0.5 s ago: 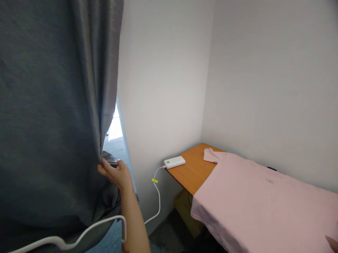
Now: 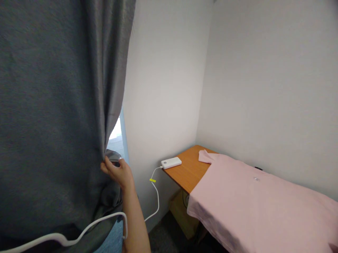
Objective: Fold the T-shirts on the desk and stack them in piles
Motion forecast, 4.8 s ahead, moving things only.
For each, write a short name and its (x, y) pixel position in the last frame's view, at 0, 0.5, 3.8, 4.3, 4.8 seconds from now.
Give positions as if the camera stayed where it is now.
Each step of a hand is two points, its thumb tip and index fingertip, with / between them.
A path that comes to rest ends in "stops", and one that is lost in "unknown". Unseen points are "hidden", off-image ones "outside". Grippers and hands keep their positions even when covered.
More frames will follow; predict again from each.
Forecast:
pink T-shirt: (254, 205) (254, 205) (240, 215) (237, 219) (240, 202)

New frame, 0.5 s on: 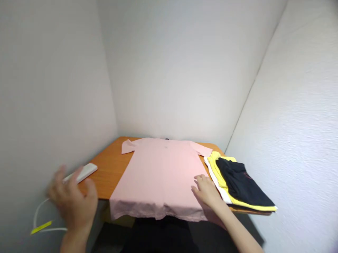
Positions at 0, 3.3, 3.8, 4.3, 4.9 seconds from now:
pink T-shirt: (164, 176) (156, 178) (156, 182) (155, 169) (160, 162)
right hand: (194, 186)/(195, 180) (151, 145)/(152, 142) (157, 148)/(158, 144) (156, 147)/(159, 143) (153, 148)/(156, 143)

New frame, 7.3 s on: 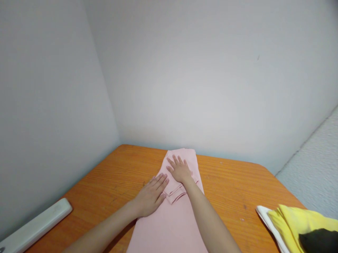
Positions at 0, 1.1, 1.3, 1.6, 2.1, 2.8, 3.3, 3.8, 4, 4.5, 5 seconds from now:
pink T-shirt: (172, 207) outside outside outside hidden (184, 231) (181, 228) outside outside outside outside
left hand: (165, 196)/(169, 181) outside outside outside unknown
right hand: (167, 167)/(168, 159) outside outside outside unknown

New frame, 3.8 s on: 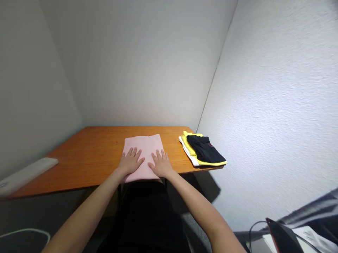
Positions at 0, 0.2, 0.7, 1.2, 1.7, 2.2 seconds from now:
pink T-shirt: (144, 156) (143, 161) (147, 159) (147, 161) (143, 165) (173, 145)

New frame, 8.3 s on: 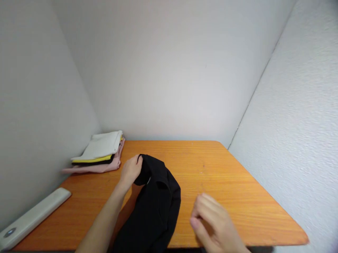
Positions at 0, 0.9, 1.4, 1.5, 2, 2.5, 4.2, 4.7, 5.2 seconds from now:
black T-shirt with white logo: (153, 204) (175, 204) (184, 197) (180, 187) (177, 179) (176, 173) (175, 184) (181, 192) (176, 192)
left hand: (141, 157)/(143, 160) (104, 172)/(111, 168) (79, 130)/(83, 120) (113, 121)/(113, 119) (167, 157)/(166, 152) (166, 154)/(163, 149) unknown

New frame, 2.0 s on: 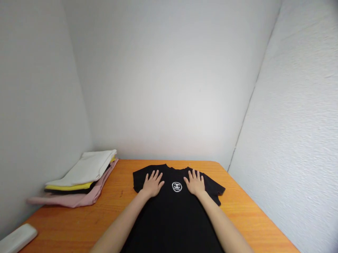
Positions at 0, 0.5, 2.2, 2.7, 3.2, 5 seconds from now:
black T-shirt with white logo: (173, 211) (173, 202) (171, 217) (178, 228) (172, 230) (160, 223)
right hand: (185, 178)/(189, 172) (183, 172)/(186, 166) (207, 176)/(208, 174) (212, 178)/(215, 179) (196, 160)/(197, 156) (152, 181)/(158, 171)

